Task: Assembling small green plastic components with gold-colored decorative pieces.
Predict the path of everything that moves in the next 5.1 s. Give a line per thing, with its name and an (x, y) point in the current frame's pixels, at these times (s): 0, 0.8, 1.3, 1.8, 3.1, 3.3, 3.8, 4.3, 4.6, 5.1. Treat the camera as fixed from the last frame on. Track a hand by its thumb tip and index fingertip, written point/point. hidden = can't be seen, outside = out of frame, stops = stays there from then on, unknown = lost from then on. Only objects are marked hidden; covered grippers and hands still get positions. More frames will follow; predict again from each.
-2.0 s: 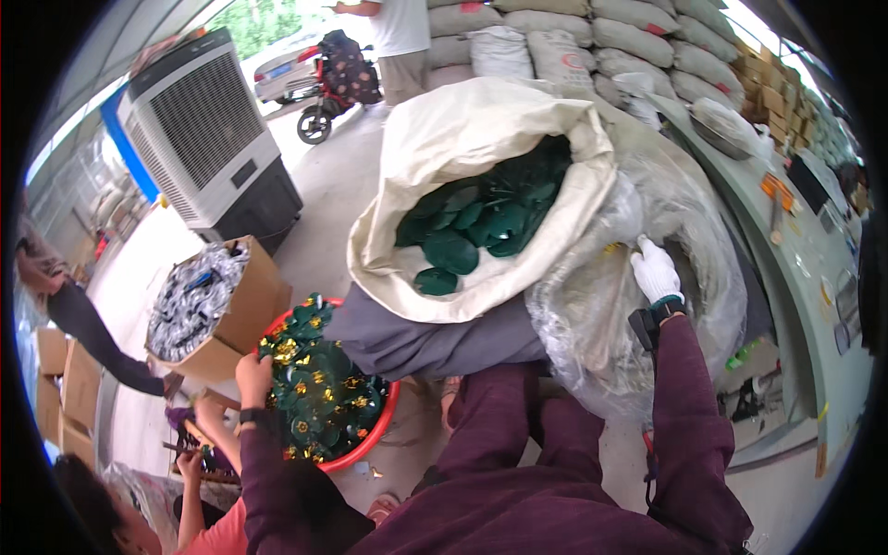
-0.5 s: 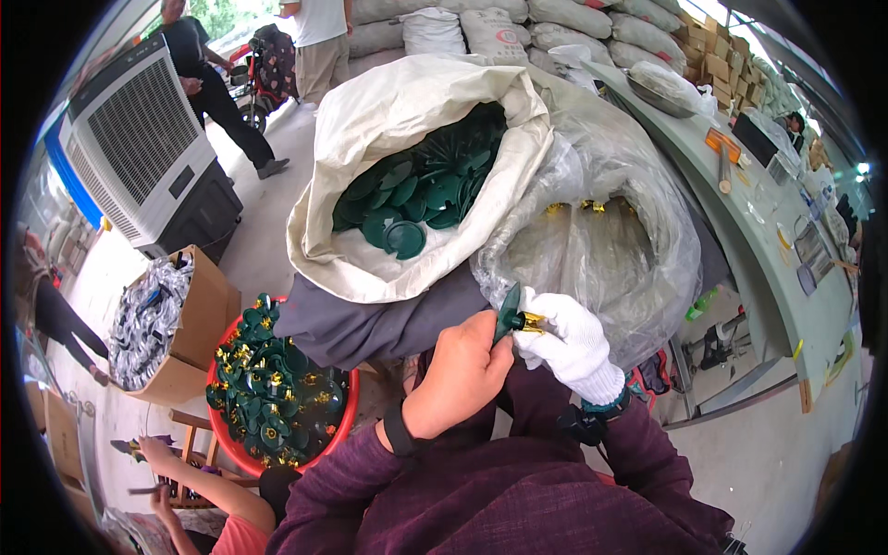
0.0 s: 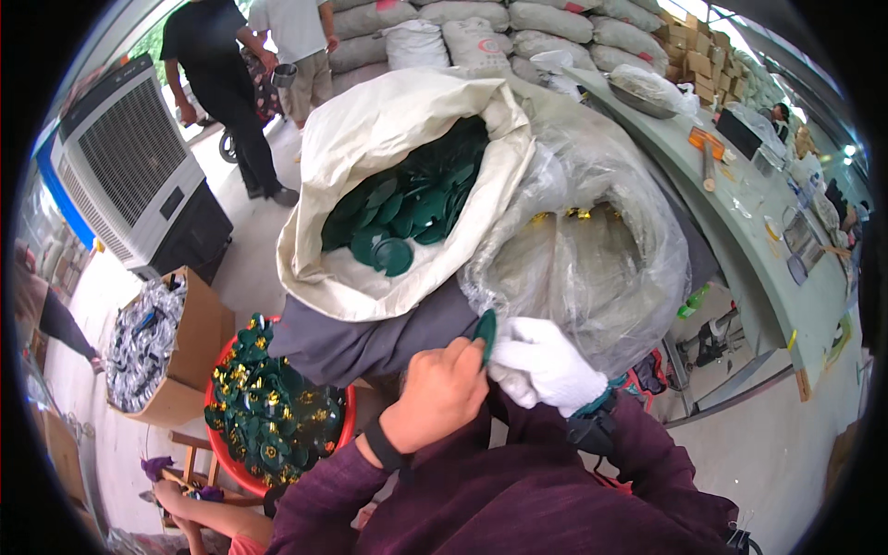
green plastic disc: (393, 257) (393, 257) (372, 246) (378, 254) (494, 320) (362, 301) hidden hidden hidden hidden
gold decorative piece: hidden hidden hidden (568, 243) (408, 306) (377, 317) hidden hidden hidden hidden
left hand: (477, 371)/(476, 356) (322, 282)/(316, 269) (417, 281)/(407, 279) (389, 273)/(382, 278) (483, 351)/(481, 341) (356, 330)/(360, 326) (298, 290)/(292, 283) (397, 228)/(377, 206) (408, 248)/(393, 225) (420, 254)/(406, 230)
right hand: (496, 348)/(493, 358) (570, 215)/(584, 220) (569, 218)/(579, 222) (560, 251)/(563, 239) (501, 334)/(499, 347) (510, 276)/(506, 280) (552, 212)/(549, 200) (550, 220)/(554, 211) (545, 217)/(547, 204) (543, 218)/(544, 201)

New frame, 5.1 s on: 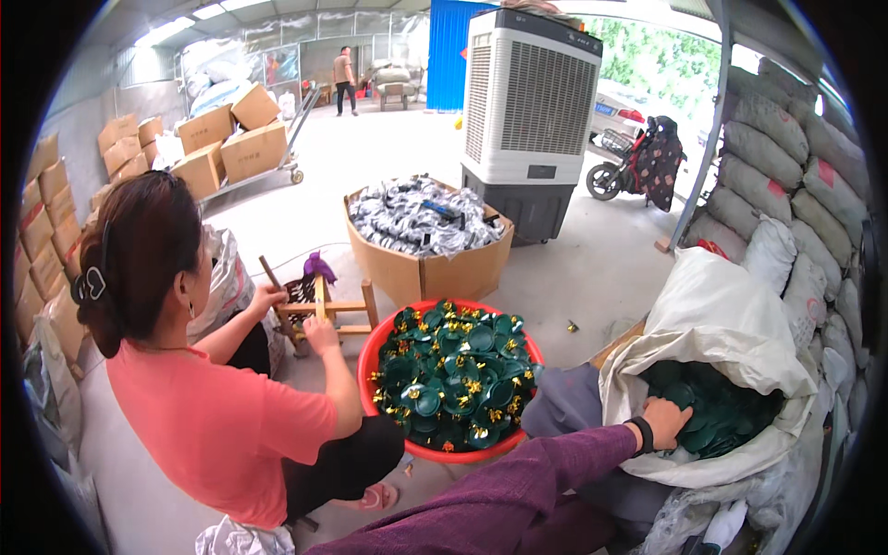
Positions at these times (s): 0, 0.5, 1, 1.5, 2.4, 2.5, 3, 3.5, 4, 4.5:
green plastic disc: hidden (662, 436) (638, 428) (651, 429) (663, 433) (666, 434) (664, 431) (662, 490) (646, 524) (639, 535)
gold decorative piece: hidden hidden hidden hidden hidden hidden hidden (675, 512) (649, 541) (642, 547)
left hand: (669, 439)/(681, 415) (664, 406)/(681, 379) (636, 420)/(644, 403) (641, 430)/(644, 416) (642, 437)/(645, 428) (643, 439)/(645, 430) (650, 430)/(646, 425) (659, 506)/(653, 503) (634, 538)/(635, 528) (607, 548)/(646, 524)
right hand: (729, 503)/(741, 492) (723, 508)/(730, 507) (719, 506)/(730, 505) (723, 507)/(732, 505) (731, 510)/(739, 499) (731, 511)/(735, 501) (721, 525)/(730, 513) (672, 518)/(680, 501) (638, 546)/(663, 525) (635, 550)/(631, 543)

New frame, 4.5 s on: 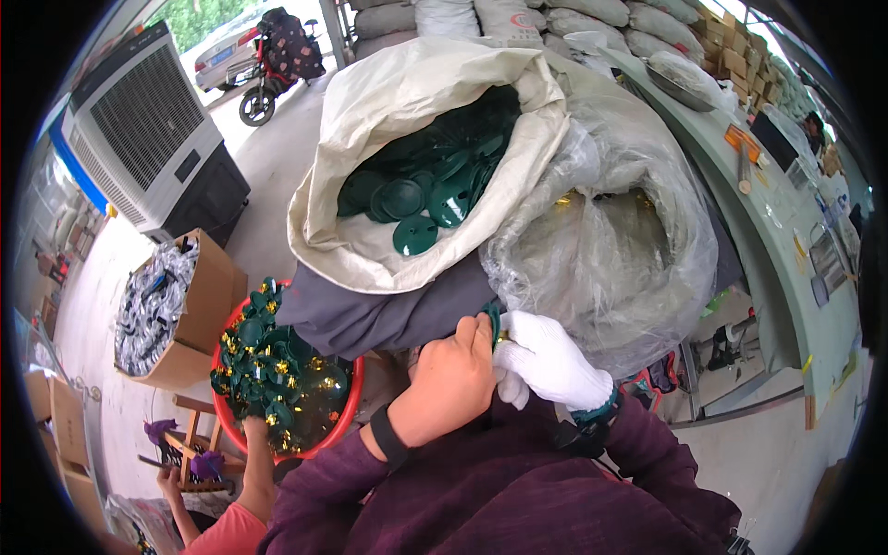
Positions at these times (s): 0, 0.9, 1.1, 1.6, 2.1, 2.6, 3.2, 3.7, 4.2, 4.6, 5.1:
green plastic disc: (493, 326) (432, 315) (283, 315) hidden hidden hidden hidden hidden hidden hidden hidden
gold decorative piece: (504, 336) (432, 333) (302, 311) hidden hidden hidden hidden hidden hidden hidden hidden
clear plastic bag of gold pieces: (601, 250) (601, 250) (601, 250) (601, 250) (601, 250) (601, 250) (601, 236) (597, 218) (592, 221) (609, 241) (604, 240)
left hand: (479, 368)/(480, 315) (431, 347)/(427, 325) (304, 327)/(309, 324) (129, 444)/(128, 427) (251, 274)/(255, 265) (420, 245)/(414, 215) (422, 263)/(399, 233) (419, 264)/(402, 234) (418, 263)/(400, 231) (413, 257)/(397, 227) (404, 245)/(394, 228)
right hand: (499, 347)/(491, 343) (444, 329)/(442, 339) (446, 304)/(439, 297) (490, 267)/(480, 257) (535, 249)/(525, 224) (593, 251)/(594, 235) (555, 198)/(558, 192) (523, 153)/(532, 147) (529, 158)/(537, 147) (562, 198)/(578, 190) (556, 250)/(560, 240)

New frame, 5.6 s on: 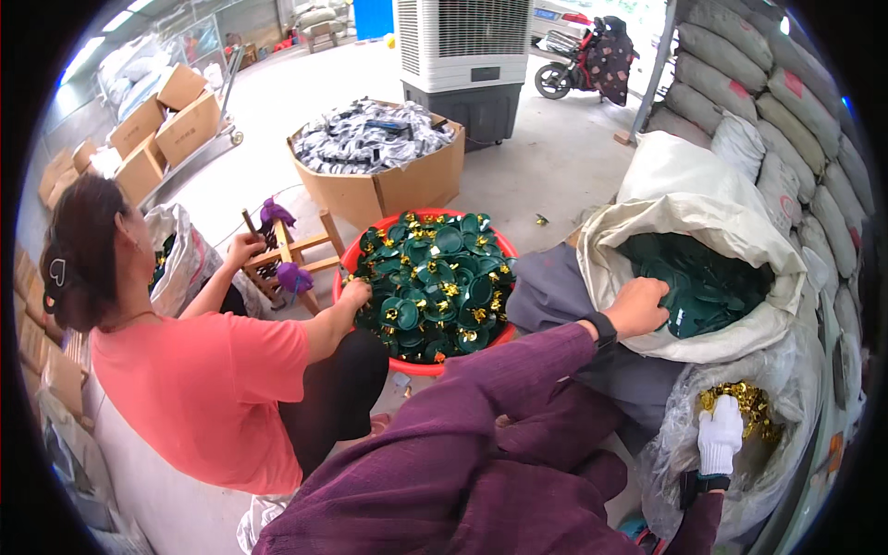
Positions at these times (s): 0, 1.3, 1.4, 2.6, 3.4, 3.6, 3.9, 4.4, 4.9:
green plastic disc: (676, 305) (637, 354) (638, 353) (658, 371) (662, 415) (658, 417) (651, 415) (648, 418) (431, 223)
gold decorative piece: hidden hidden hidden (709, 411) (674, 428) (671, 430) (668, 428) (643, 431) hidden
left hand: (662, 316)/(657, 305) (636, 358)/(639, 355) (637, 360)/(637, 358) (657, 379)/(660, 376) (653, 424)/(664, 413) (645, 428)/(656, 419) (645, 433)/(641, 424) (631, 421)/(638, 412) (450, 222)/(445, 213)
right hand: (709, 421)/(721, 412) (703, 417)/(707, 393) (700, 414)/(701, 396) (704, 419)/(713, 403) (663, 438)/(681, 421) (660, 440)/(675, 423) (661, 433)/(673, 418) (658, 422)/(651, 419) (697, 415)/(694, 406)

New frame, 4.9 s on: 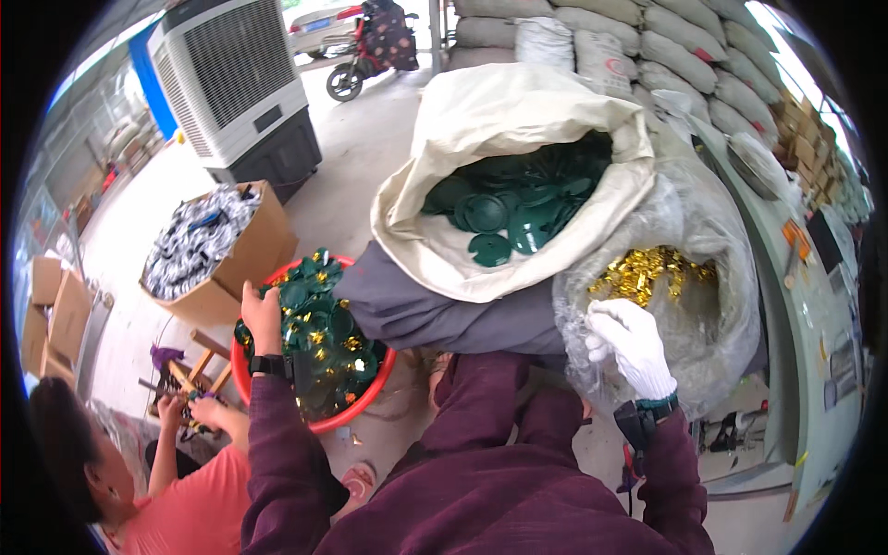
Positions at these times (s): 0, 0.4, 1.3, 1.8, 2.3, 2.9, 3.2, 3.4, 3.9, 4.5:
green plastic disc: (490, 250) (491, 246) (502, 248) (507, 249) (543, 248) (533, 277) (531, 272) (533, 276) (519, 270) (545, 350)
gold decorative piece: hidden hidden hidden hidden hidden hidden hidden hidden (599, 314) (556, 360)
left hand: (279, 284)/(272, 277) (479, 243)/(465, 237) (476, 256)/(470, 241) (505, 261)/(519, 246) (542, 275)/(542, 254) (531, 294)/(530, 272) (529, 292)/(525, 270) (531, 295)/(527, 272) (515, 289)/(511, 288) (536, 380)/(533, 369)
right hand: (600, 319)/(594, 310) (636, 296)/(636, 283) (602, 310)/(603, 302) (601, 291)/(605, 274) (598, 309)/(602, 299) (600, 302)/(604, 291) (599, 298)/(604, 288) (600, 299)/(605, 290) (585, 322)/(586, 288) (554, 372)/(557, 340)

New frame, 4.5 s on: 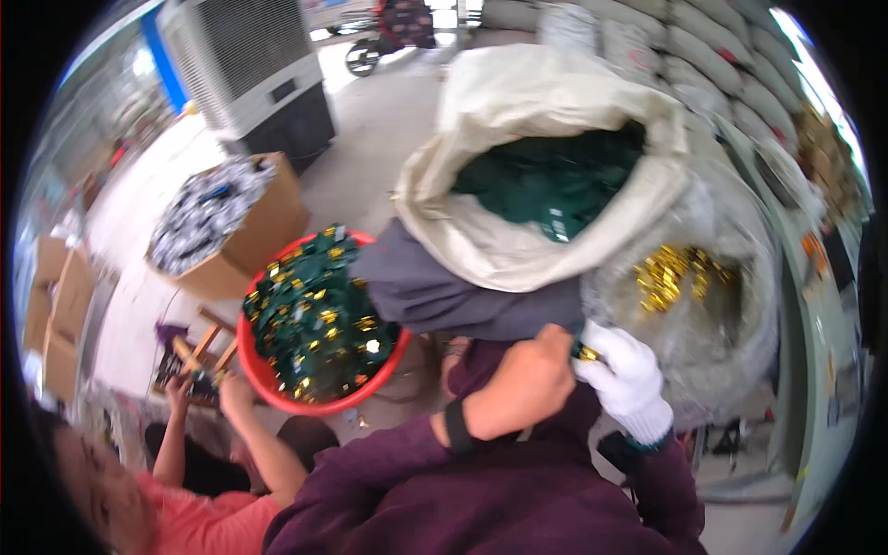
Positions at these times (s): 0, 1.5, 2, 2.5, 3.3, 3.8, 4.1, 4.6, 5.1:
green plastic disc: hidden hidden (526, 226) (552, 252) (564, 266) (577, 318) (579, 323) (563, 334) hidden
gold decorative piece: hidden hidden hidden hidden (621, 301) (600, 332) (595, 335) (570, 351) hidden
left hand: (565, 373)/(562, 361) (532, 223)/(530, 192) (539, 233)/(525, 236) (557, 260)/(543, 262) (567, 283)/(559, 280) (577, 335)/(584, 327) (575, 342)/(573, 330) (549, 356)/(563, 331) (300, 255)/(302, 254)
right hand: (585, 366)/(590, 334) (659, 312)/(657, 304) (659, 296)/(661, 280) (629, 283)/(640, 287) (633, 294)/(619, 280) (614, 327)/(603, 308) (601, 338)/(596, 315) (574, 354)/(566, 359) (659, 314)/(674, 292)

